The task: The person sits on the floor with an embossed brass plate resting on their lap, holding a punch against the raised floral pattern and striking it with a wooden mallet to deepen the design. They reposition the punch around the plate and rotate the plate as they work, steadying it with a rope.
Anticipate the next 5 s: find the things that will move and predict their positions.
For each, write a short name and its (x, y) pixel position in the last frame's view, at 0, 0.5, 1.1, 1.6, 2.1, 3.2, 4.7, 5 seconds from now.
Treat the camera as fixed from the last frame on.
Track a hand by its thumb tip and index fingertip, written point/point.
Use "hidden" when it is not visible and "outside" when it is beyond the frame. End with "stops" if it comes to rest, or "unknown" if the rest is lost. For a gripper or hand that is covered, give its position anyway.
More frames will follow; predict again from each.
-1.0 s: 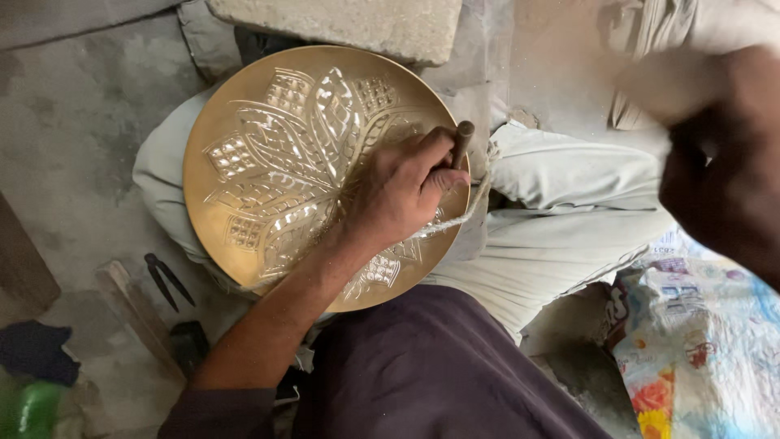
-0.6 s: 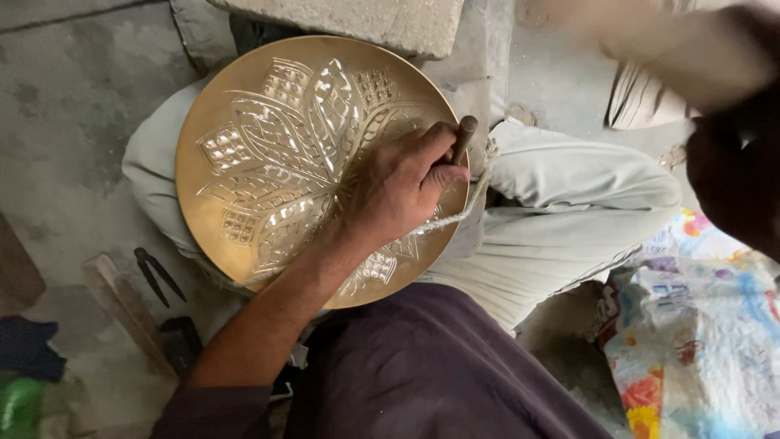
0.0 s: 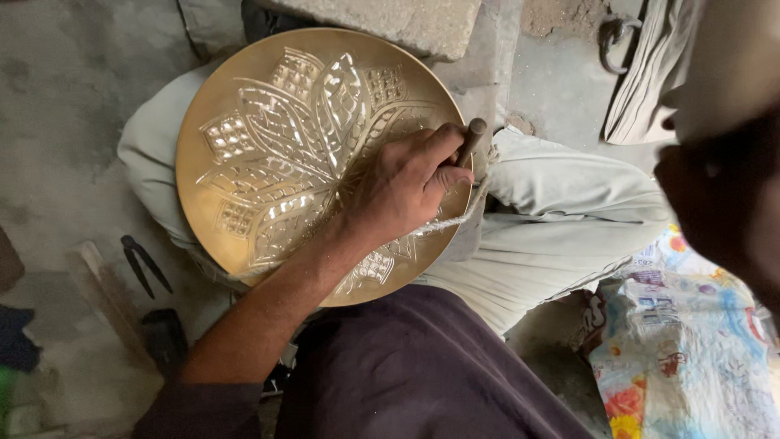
wooden mallet: (731, 67) (652, 81) (601, 106) (639, 68) (730, 67) (575, 116) (628, 141) (694, 115)
metal punch: (468, 144) (463, 144) (457, 147) (456, 147) (464, 141) (466, 144) (438, 128) (461, 148)
left hand: (471, 172)/(466, 144) (472, 174)/(452, 156) (473, 175)/(448, 161) (470, 174)/(449, 159) (472, 169)/(452, 154) (474, 168)/(466, 143) (458, 159)/(450, 147) (469, 176)/(456, 157)
right hand: (686, 143)/(665, 115) (672, 156)/(674, 107) (689, 154)/(685, 67) (686, 161)/(674, 80) (676, 151)/(693, 97) (657, 146)/(652, 96) (660, 174)/(666, 125) (656, 168)/(658, 126)

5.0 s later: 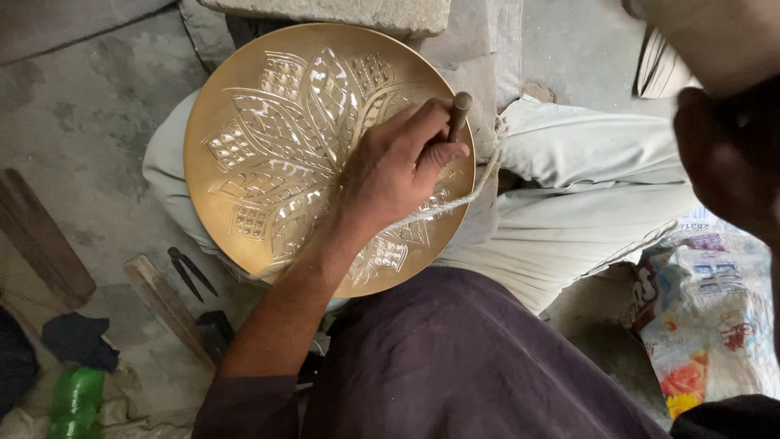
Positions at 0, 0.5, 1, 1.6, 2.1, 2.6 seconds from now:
wooden mallet: (719, 39) (622, 72) (577, 91) (541, 45) (548, 75) (519, 85)
right hand: (680, 108)/(675, 59) (677, 139)/(672, 98) (572, 186)/(615, 159) (579, 140)/(617, 101) (582, 135)/(624, 103) (576, 143)/(616, 119)

